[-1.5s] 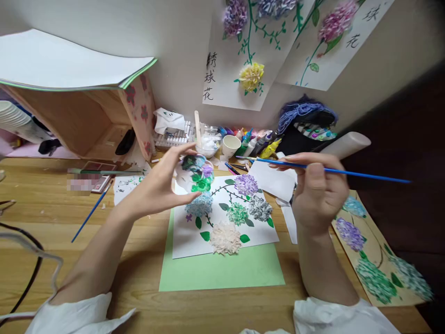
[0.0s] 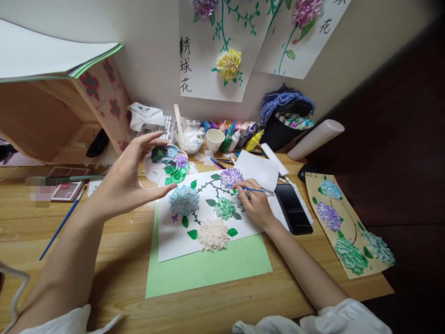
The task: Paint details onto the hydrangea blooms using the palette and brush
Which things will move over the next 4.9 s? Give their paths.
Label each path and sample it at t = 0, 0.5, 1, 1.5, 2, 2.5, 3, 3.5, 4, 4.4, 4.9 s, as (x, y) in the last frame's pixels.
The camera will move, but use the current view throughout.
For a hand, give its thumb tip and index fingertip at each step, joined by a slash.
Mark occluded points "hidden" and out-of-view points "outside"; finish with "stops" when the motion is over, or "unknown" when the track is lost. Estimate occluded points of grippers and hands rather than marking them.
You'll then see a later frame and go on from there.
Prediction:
round white paint palette: (166, 165) (165, 165) (171, 168) (172, 167) (171, 167) (171, 168) (176, 170) (191, 184) (195, 189) (195, 189) (207, 199)
thin blue paintbrush: (251, 189) (251, 189) (269, 190) (258, 195) (258, 194) (257, 194) (257, 193) (281, 223) (278, 222) (277, 220) (280, 223)
left hand: (172, 184)/(163, 132) (172, 184)/(163, 132) (176, 185)/(171, 136) (177, 186)/(171, 136) (176, 186)/(169, 135) (178, 186)/(171, 136) (180, 187)/(175, 139) (196, 198)/(198, 154) (198, 203)/(202, 157) (196, 204)/(204, 160) (209, 214)/(217, 175)
right hand: (239, 188)/(233, 190) (238, 188)/(232, 191) (260, 189)/(250, 192) (250, 194)/(242, 200) (251, 193)/(243, 198) (249, 194)/(242, 199) (249, 193)/(243, 198) (280, 220)/(269, 223) (271, 218)/(263, 220) (271, 218)/(262, 218) (275, 219)/(262, 221)

